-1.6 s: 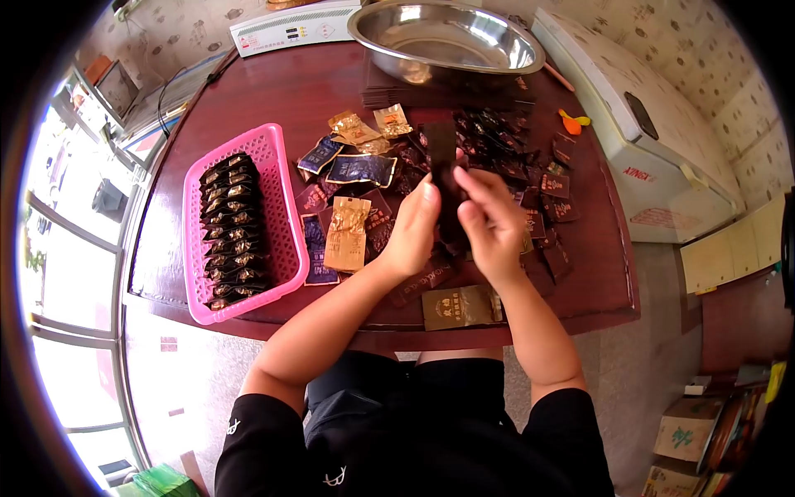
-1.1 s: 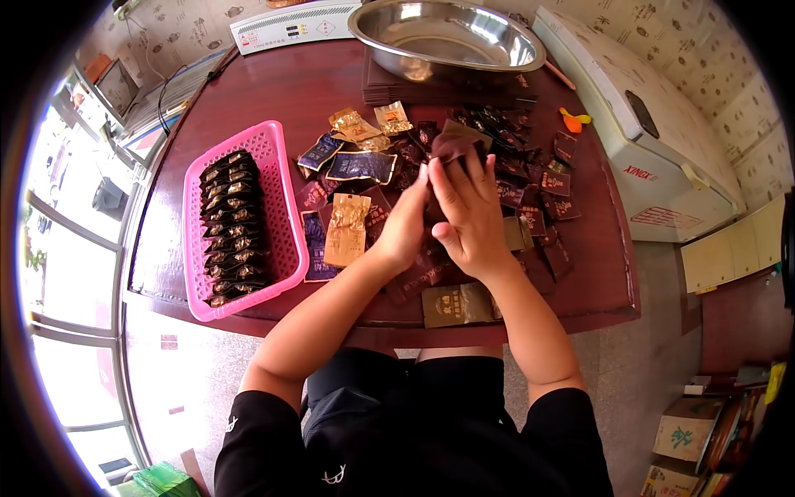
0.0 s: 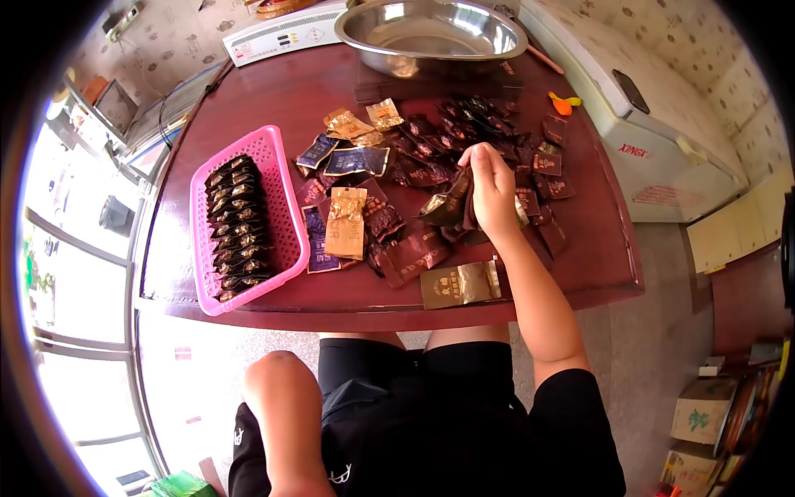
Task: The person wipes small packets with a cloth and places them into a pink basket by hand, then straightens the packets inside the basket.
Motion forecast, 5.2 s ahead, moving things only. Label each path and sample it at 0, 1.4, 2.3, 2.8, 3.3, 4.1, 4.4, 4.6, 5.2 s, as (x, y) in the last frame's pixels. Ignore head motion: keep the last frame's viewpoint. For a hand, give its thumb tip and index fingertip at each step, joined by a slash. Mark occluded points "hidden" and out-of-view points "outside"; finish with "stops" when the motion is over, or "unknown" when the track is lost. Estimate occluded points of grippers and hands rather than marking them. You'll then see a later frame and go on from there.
dark brown cloth: (465, 211) (434, 189) (445, 216) (449, 216) (438, 222) (457, 196) (428, 171) (450, 157) (404, 181)
olive-gold foil packet: (447, 201) (412, 149) (417, 162) (424, 173) (419, 170) (417, 155) (420, 142) (438, 166) (421, 149)
right hand: (477, 144)/(464, 164) (426, 190)/(421, 155) (445, 174)/(435, 160) (453, 178)/(445, 169) (431, 202)/(423, 196) (458, 173)/(447, 159) (409, 203)/(424, 138) (445, 175)/(459, 120) (398, 232)/(391, 164)

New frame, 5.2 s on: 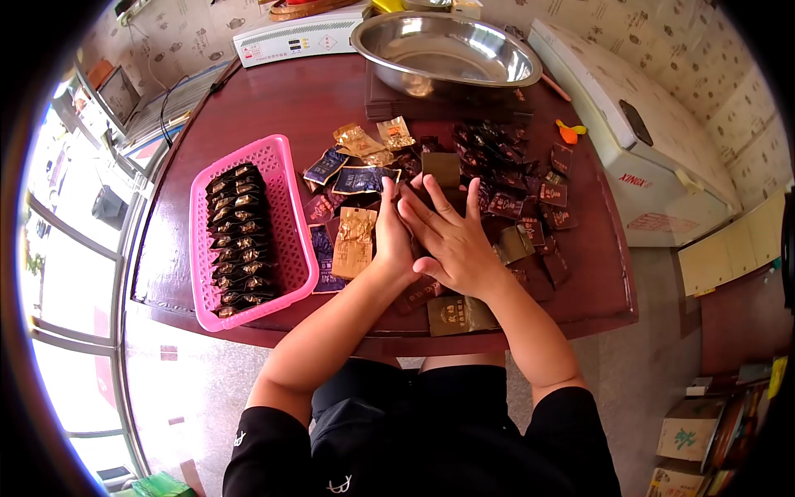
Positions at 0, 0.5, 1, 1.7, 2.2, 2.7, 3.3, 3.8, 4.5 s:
dark brown cloth: (425, 211) (474, 193) (475, 229) (423, 228) (465, 210) (440, 264) (318, 203) (312, 183) (306, 158)
olive-gold foil packet: (440, 176) (465, 218) (449, 200) (455, 221) (460, 235) (407, 191) (235, 157) (222, 171) (227, 176)
left hand: (388, 176)/(427, 169) (469, 218)/(479, 214) (441, 190)/(431, 163) (400, 173)/(445, 168) (482, 228)/(479, 244) (415, 207)/(419, 199) (220, 189)/(219, 175) (223, 196)/(218, 181) (226, 190)/(218, 164)
right hand: (416, 263)/(411, 191) (468, 196)/(484, 150) (499, 173)/(441, 184) (418, 250)/(421, 184) (477, 196)/(489, 147) (437, 224)/(424, 222) (260, 160)/(274, 142) (240, 162)/(245, 156) (312, 149)/(296, 120)

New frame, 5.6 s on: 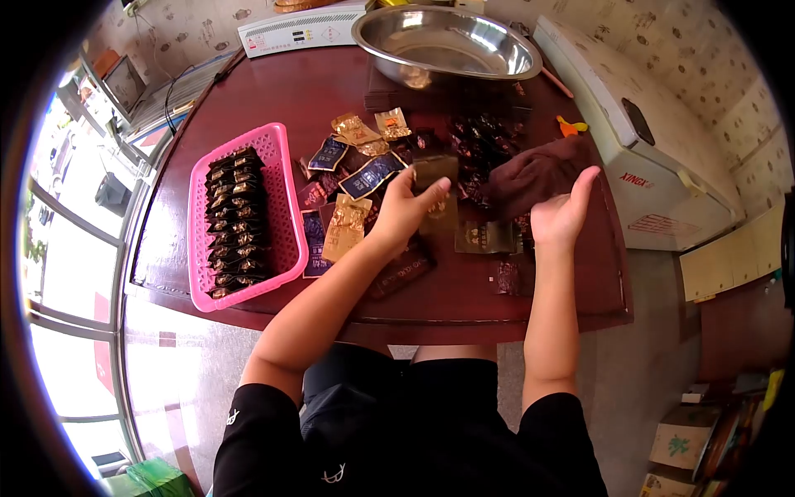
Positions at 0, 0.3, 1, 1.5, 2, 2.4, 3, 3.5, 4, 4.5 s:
dark brown cloth: (534, 174) (430, 193) (467, 197) (412, 196) (442, 231) (435, 228) (428, 223) (441, 212) (458, 209) (458, 196)
olive-gold foil packet: (435, 193) (421, 160) (444, 196) (422, 167) (420, 185) (415, 183) (432, 188) (437, 193) (439, 199) (429, 193)
left hand: (448, 180)/(446, 170) (402, 177)/(431, 169) (430, 186)/(462, 179) (388, 171)/(425, 164) (399, 170)/(431, 165) (390, 168)/(426, 162) (421, 209)/(429, 159) (420, 210)/(431, 168) (447, 216)/(451, 192) (416, 171)/(434, 168)
right hand: (596, 168)/(568, 146) (414, 241)/(410, 196) (480, 167)/(474, 155) (410, 233)/(398, 203) (443, 218)/(435, 208) (437, 221)/(432, 210) (437, 222)/(425, 207) (459, 200)/(453, 189) (475, 189)/(467, 178) (474, 192)/(463, 177)

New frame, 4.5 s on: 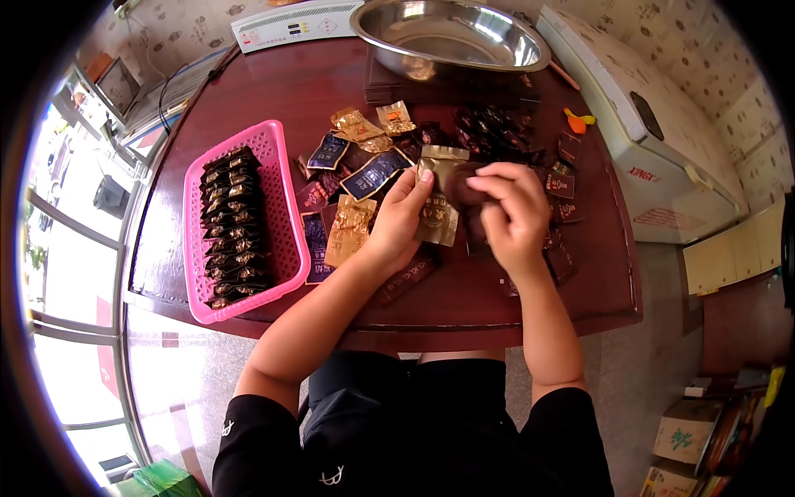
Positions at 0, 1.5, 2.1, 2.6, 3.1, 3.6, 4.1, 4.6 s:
dark brown cloth: (471, 199) (430, 222) (461, 186) (479, 200) (451, 199) (424, 223) (463, 205) (433, 250)
olive-gold foil packet: (439, 194) (439, 181) (439, 219) (430, 191) (424, 192) (434, 183) (422, 188) (414, 178)
left hand: (424, 171)/(443, 167) (405, 160)/(461, 172) (423, 177)/(458, 178) (408, 167)/(448, 165) (398, 167)/(436, 159) (410, 174)/(455, 169) (397, 162)/(438, 152) (391, 157)/(417, 143)
right hand: (487, 194)/(476, 179) (437, 232)/(419, 214) (471, 203)/(465, 175) (482, 192)/(482, 167) (460, 202)/(445, 185) (437, 227)/(415, 211) (462, 202)/(457, 178) (435, 255)/(420, 244)

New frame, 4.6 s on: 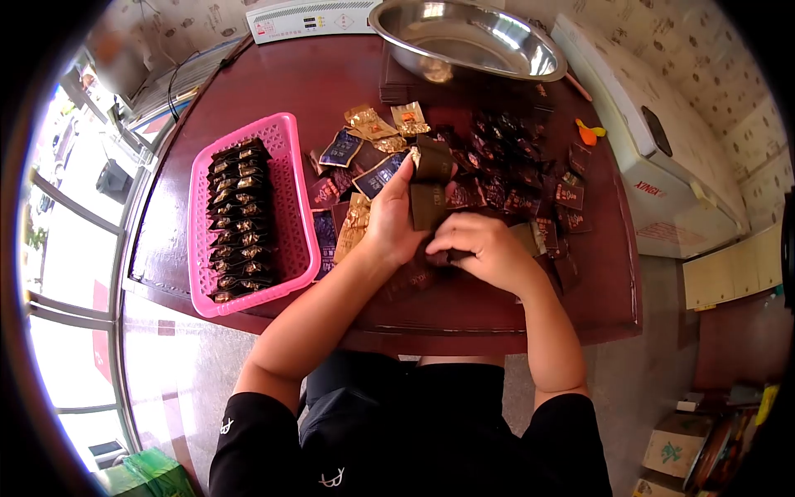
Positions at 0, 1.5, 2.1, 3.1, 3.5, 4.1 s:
dark brown cloth: (445, 255) hidden hidden (417, 213) stops
olive-gold foil packet: (430, 181) (214, 126) (226, 159) hidden hidden hidden
left hand: (409, 159)/(435, 146) (227, 166)/(219, 157) (213, 171)/(216, 163) (222, 184)/(217, 165) (228, 194)/(227, 171) (362, 264)/(358, 194)
right hand: (447, 260)/(433, 248) (229, 120)/(226, 112) (229, 154)/(234, 150) (236, 195)/(266, 195) (234, 215)/(271, 202) (529, 259)/(523, 225)

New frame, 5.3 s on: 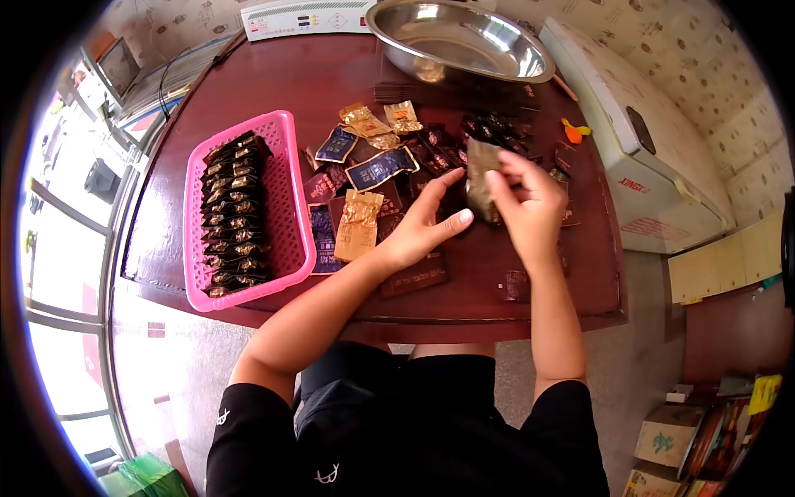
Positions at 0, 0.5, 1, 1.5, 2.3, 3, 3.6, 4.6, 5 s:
dark brown cloth: (457, 211) (481, 204) (445, 232) (443, 212) (508, 183) (442, 229) (480, 206) (487, 211) (460, 240)
olive-gold foil packet: (484, 180) (432, 186) (422, 180) (424, 200) (439, 196) (419, 174) (420, 178) (449, 202) (440, 191)
left hand: (460, 201)/(463, 175) (420, 167)/(451, 161) (391, 151)/(437, 148) (412, 169)/(454, 181) (425, 171)/(460, 182) (390, 158)/(432, 153) (400, 156)/(433, 161) (459, 191)/(457, 190) (443, 178)/(453, 181)
right hand: (493, 175)/(496, 157) (489, 190)/(488, 172) (448, 230)/(436, 225) (446, 217)/(442, 194) (500, 194)/(502, 166) (446, 225)/(431, 220) (476, 206)/(482, 187) (477, 194)/(489, 198) (451, 223)/(463, 219)

